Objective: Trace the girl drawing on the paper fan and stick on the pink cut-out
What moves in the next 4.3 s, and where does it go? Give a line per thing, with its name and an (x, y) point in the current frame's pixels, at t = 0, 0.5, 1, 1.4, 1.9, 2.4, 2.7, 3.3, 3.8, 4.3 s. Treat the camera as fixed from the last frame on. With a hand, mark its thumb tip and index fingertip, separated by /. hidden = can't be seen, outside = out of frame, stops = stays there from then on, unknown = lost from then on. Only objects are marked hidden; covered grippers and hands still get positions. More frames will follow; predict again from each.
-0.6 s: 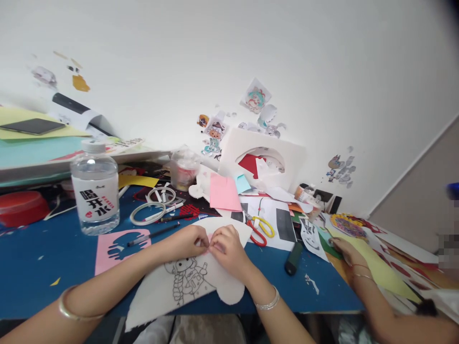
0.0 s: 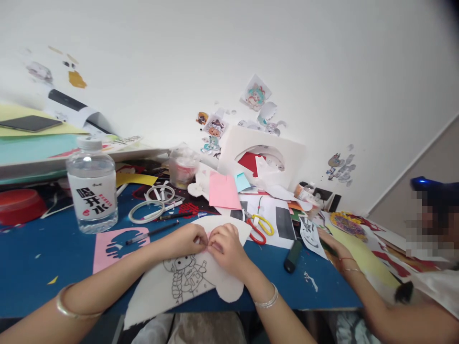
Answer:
left hand: (203, 247)/(205, 251) (205, 248)/(205, 251) (205, 248)/(206, 251) (203, 248)/(207, 249) (198, 249)/(207, 248) (196, 249)/(207, 249) (204, 256)/(209, 250) (206, 256)/(209, 251) (208, 252)/(208, 254) (213, 250)/(209, 255)
right hand: (209, 247)/(210, 248) (210, 245)/(211, 248) (214, 239)/(212, 242) (211, 246)/(210, 248) (213, 257)/(204, 255) (215, 263)/(206, 261) (223, 251)/(214, 247) (212, 248)/(212, 251) (213, 246)/(214, 248) (215, 248)/(215, 250)

